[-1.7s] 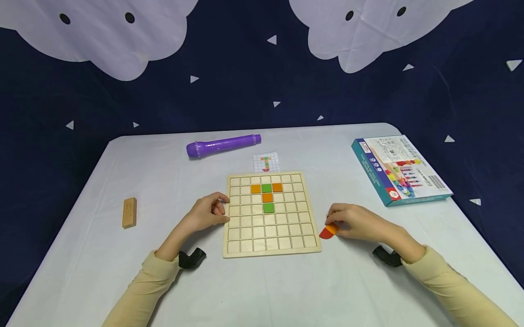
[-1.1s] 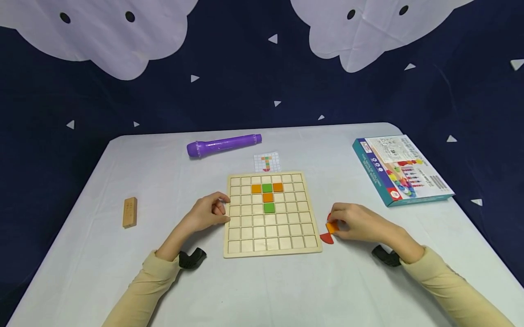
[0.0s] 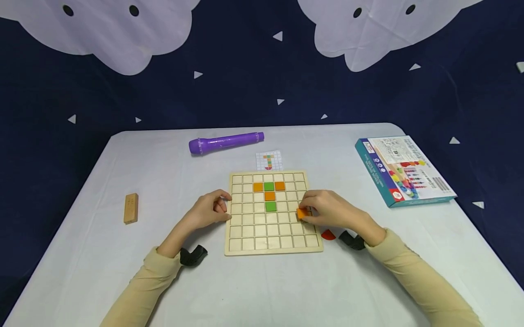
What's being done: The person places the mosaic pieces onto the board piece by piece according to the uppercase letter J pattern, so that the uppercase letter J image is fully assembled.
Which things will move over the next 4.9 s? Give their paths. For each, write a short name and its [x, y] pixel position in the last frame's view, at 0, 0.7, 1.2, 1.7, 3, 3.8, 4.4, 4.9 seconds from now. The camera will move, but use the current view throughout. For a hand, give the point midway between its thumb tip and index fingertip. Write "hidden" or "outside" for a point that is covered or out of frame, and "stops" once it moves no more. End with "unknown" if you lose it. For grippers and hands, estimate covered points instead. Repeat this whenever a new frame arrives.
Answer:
orange square mosaic tile: [302, 213] [285, 217] [277, 217] [272, 218] stops
right hand: [302, 216] [286, 218] [279, 220] [273, 221] [307, 209] [331, 216] [336, 220] [337, 220]

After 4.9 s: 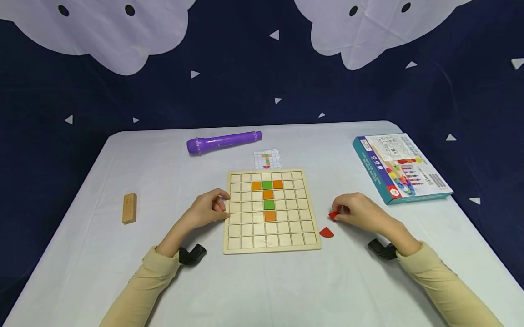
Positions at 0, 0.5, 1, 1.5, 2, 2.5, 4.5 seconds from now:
red quarter-circle mosaic tile: [334, 214] [324, 209] [305, 214] [288, 220] [276, 222] [271, 227] [270, 227]
right hand: [335, 218] [324, 212] [305, 216] [290, 222] [277, 224] [275, 229] [320, 232]

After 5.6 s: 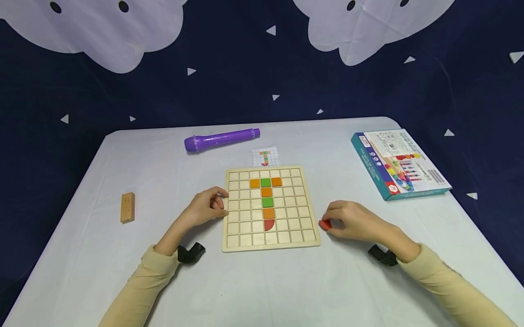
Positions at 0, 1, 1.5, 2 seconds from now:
red quarter-circle mosaic tile: [325, 224] [285, 220] [270, 221] [258, 224]
right hand: [326, 228] [287, 222] [271, 224] [263, 227]

